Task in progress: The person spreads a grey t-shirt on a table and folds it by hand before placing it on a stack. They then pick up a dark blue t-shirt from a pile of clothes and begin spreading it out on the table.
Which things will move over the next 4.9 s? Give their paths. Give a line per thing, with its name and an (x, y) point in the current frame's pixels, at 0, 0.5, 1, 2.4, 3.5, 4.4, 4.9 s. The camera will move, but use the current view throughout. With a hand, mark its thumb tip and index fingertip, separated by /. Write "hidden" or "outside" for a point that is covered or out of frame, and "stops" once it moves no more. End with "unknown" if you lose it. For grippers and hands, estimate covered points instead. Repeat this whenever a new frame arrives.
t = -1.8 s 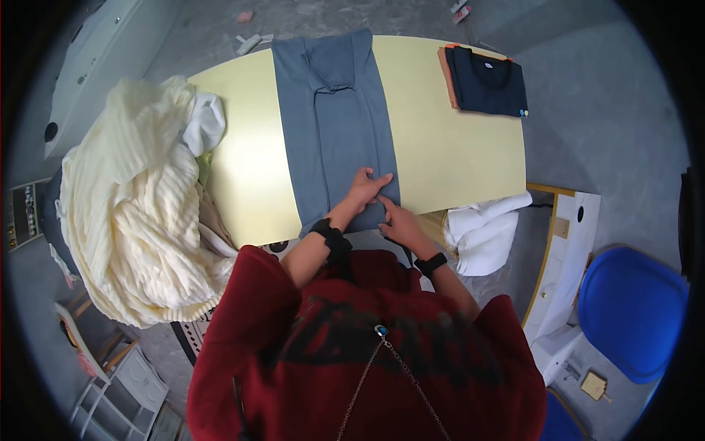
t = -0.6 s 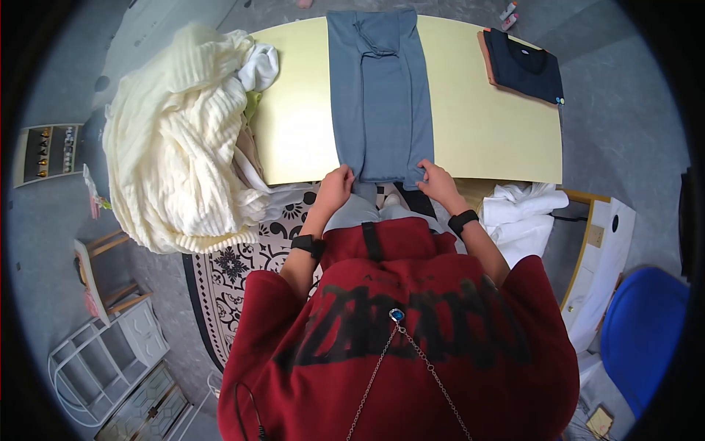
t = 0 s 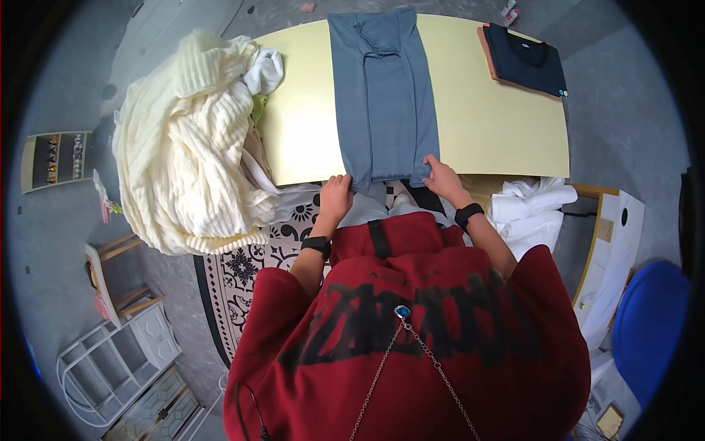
grey t-shirt: (384, 101) (385, 99) (385, 99) (386, 102) (390, 119) (388, 109) (387, 107)
left hand: (350, 191)/(348, 182) (356, 186)/(344, 187) (350, 186)/(349, 187) (342, 194)/(356, 176) (347, 175)/(353, 171) (345, 111)/(351, 114) (345, 117)/(341, 107)
right hand: (426, 180)/(426, 162) (430, 180)/(435, 170) (439, 176)/(437, 178) (442, 181)/(435, 169) (449, 171)/(447, 168) (430, 108)/(433, 110) (433, 107)/(434, 100)

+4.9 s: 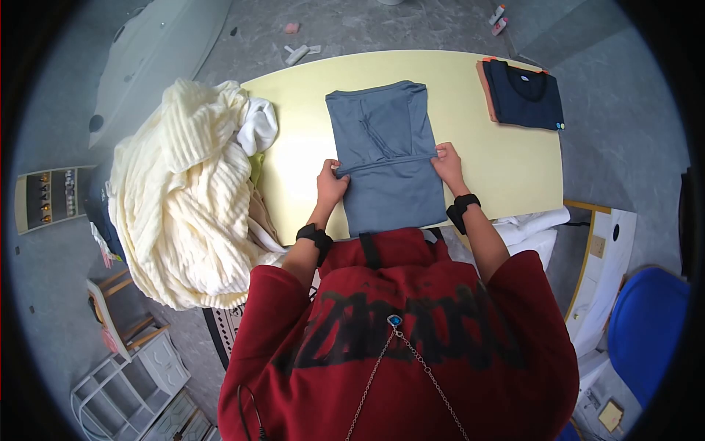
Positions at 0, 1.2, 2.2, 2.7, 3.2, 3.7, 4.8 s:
left hand: (347, 176)/(341, 165) (382, 207)/(383, 174) (384, 162)/(386, 137) (381, 172)/(389, 143) (379, 173)/(390, 143) (341, 107)/(321, 92) (318, 161)/(318, 155)
right hand: (433, 160)/(434, 151) (410, 185)/(412, 159) (438, 101)/(433, 87) (425, 89)/(422, 84) (418, 87)/(418, 82) (420, 87)/(421, 83) (443, 146)/(443, 143)

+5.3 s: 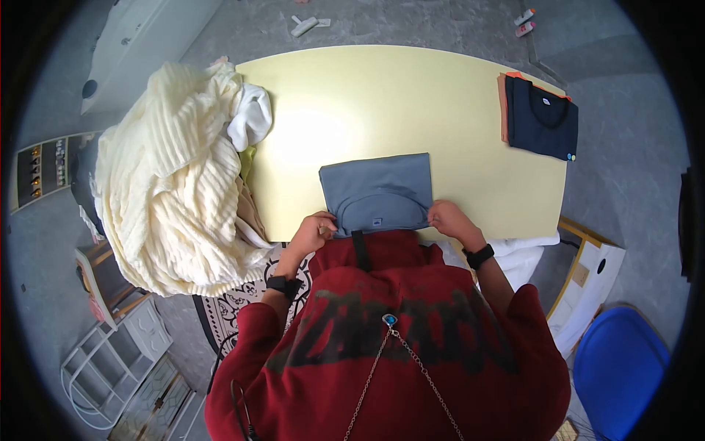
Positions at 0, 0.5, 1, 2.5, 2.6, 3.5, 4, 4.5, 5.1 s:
grey t-shirt: (377, 194) (379, 195) (379, 176) (381, 182) (381, 183) (380, 188) (379, 186) (380, 186) (401, 171)
left hand: (331, 234)/(335, 229) (343, 193)/(327, 190) (344, 173)/(336, 174) (335, 201)/(327, 207) (335, 202)/(326, 207) (338, 190)/(329, 174) (374, 175)/(371, 146) (360, 175)/(347, 144) (352, 185)/(347, 172)
right hand: (433, 223)/(433, 220) (421, 220)/(418, 213) (424, 209)/(418, 196) (420, 203)/(422, 197) (422, 213)/(421, 207) (426, 214)/(424, 210) (387, 178)/(394, 149) (406, 176)/(419, 150) (388, 155)/(402, 136)

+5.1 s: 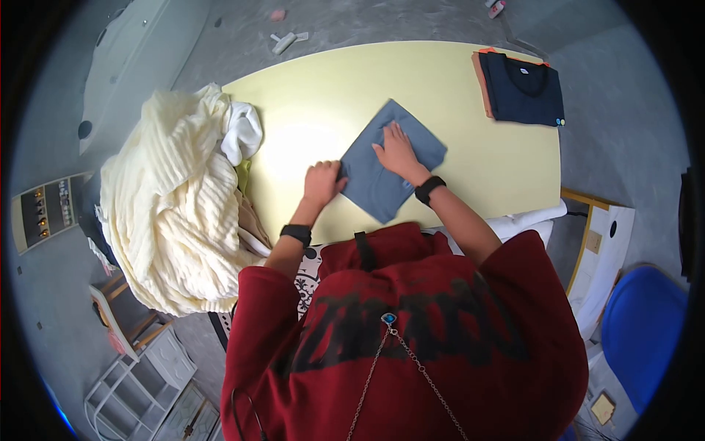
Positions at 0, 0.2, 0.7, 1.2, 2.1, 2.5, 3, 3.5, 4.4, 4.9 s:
grey t-shirt: (391, 161) (407, 140) (383, 145) (379, 147) (384, 166) (452, 141) (554, 89) (522, 93) (528, 92) (528, 92)
left hand: (345, 181)/(338, 170) (386, 218)/(384, 198) (343, 163)/(334, 158) (325, 138)/(319, 141) (354, 182)/(344, 173) (407, 126)/(408, 118) (538, 78)/(530, 68) (500, 110)/(495, 110) (485, 205)/(478, 198) (360, 297)/(350, 289)
right hand: (376, 147)/(387, 127) (358, 141)/(366, 119) (364, 199)/(353, 184) (429, 149)/(433, 129) (421, 164)/(425, 167) (504, 145)/(496, 140) (590, 98)/(583, 92) (552, 120)/(553, 119) (521, 171)/(518, 167) (376, 283)/(375, 276)

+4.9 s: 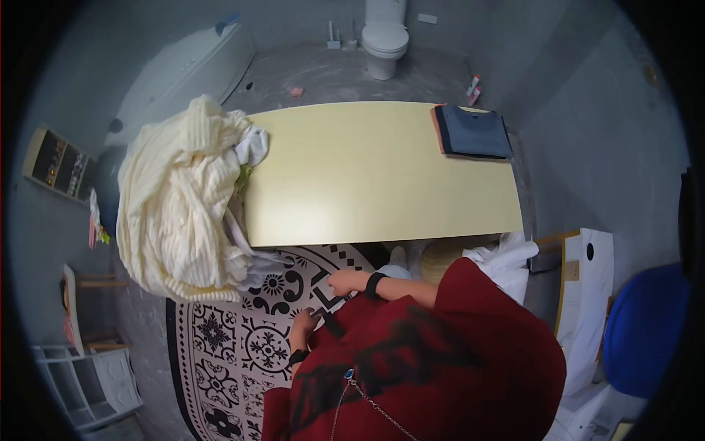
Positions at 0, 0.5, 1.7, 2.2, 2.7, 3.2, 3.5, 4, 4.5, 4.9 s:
dark blue t-shirt: (108, 187) (108, 187) (127, 194) (108, 203) (191, 243) (308, 247) (310, 203) (329, 188) (328, 205) (326, 195)
left hand: (322, 315)/(313, 310) (272, 332)/(269, 330) (119, 195)/(119, 194) (91, 244)/(93, 232) (159, 244)/(167, 236) (250, 217)/(249, 232) (251, 151)/(262, 146) (286, 180)/(291, 182) (268, 187)/(275, 188) (274, 207)/(275, 216)
right hand: (338, 292)/(338, 288) (276, 317)/(272, 311) (112, 207)/(121, 198) (84, 210)/(83, 199) (186, 269)/(182, 256) (331, 256)/(333, 248) (371, 216)/(371, 210) (393, 210)/(398, 207) (369, 181)/(370, 178) (405, 186)/(411, 180)

